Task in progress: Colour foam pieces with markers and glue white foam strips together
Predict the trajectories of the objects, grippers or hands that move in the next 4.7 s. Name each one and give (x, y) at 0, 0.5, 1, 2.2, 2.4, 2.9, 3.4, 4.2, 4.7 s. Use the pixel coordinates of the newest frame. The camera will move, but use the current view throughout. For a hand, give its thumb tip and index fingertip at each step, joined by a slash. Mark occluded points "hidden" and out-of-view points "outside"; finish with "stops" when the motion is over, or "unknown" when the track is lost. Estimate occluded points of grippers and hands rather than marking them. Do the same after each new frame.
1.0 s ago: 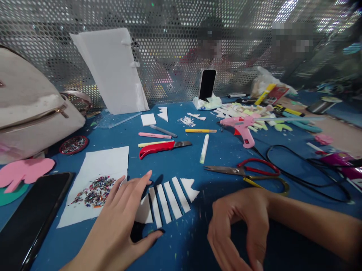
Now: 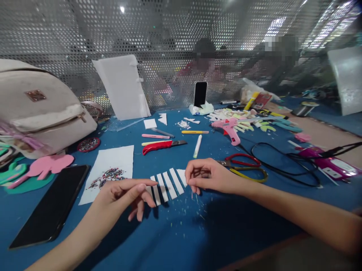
left hand: (148, 183)/(157, 186) (132, 188)/(133, 193) (138, 187)/(142, 188) (139, 188)/(144, 192) (139, 189)/(146, 192) (138, 190)/(143, 190) (140, 192)/(146, 191) (130, 198)/(146, 193) (127, 197)/(145, 193)
right hand: (186, 185)/(189, 184) (186, 173)/(187, 174) (186, 169)/(186, 171) (188, 168)/(187, 169) (188, 170)/(187, 171) (188, 170)/(187, 171) (188, 171)/(188, 172) (189, 171)/(189, 173) (190, 171)/(191, 173)

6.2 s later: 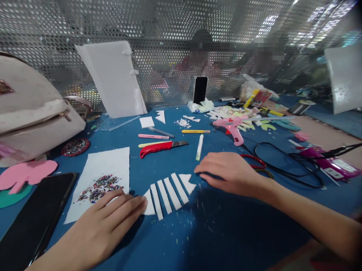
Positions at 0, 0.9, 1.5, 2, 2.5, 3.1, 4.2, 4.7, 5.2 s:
pink hot glue gun: (231, 126) (231, 123) (175, 167) (164, 176) stops
left hand: (125, 215)/(147, 206) (126, 217)/(146, 207) (127, 220)/(145, 208) stops
right hand: (202, 175)/(197, 174) (227, 128)/(233, 134) (186, 179)/(194, 185) (174, 185)/(189, 189) (172, 184)/(193, 187) (173, 183)/(187, 191) (169, 182)/(187, 190) (169, 180)/(191, 187) (171, 180)/(194, 187)

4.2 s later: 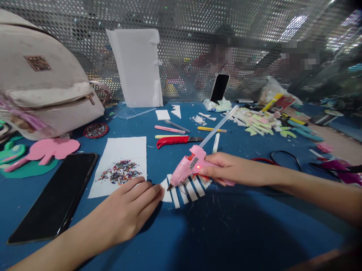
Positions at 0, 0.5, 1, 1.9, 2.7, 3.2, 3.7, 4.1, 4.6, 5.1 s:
right hand: (196, 172)/(209, 183) (195, 170)/(214, 181) (197, 171)/(217, 181) (197, 169)/(216, 180) (196, 171)/(216, 181) (197, 170)/(215, 181) (200, 171)/(215, 182) (199, 170)/(217, 182) (199, 173)/(212, 182) (196, 172)/(210, 181)

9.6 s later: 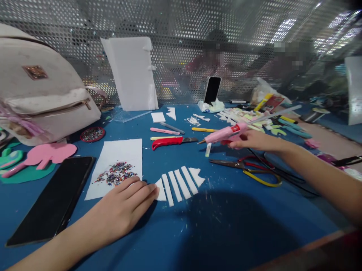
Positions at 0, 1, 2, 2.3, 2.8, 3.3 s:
pink hot glue gun: hidden (197, 143) (237, 127) (246, 127) stops

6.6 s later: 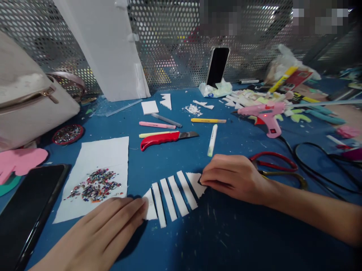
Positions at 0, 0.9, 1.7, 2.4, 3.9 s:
left hand: (115, 233)/(145, 216) (121, 255)/(143, 220) (108, 230)/(143, 216) (112, 232)/(144, 216) (125, 235)/(141, 219)

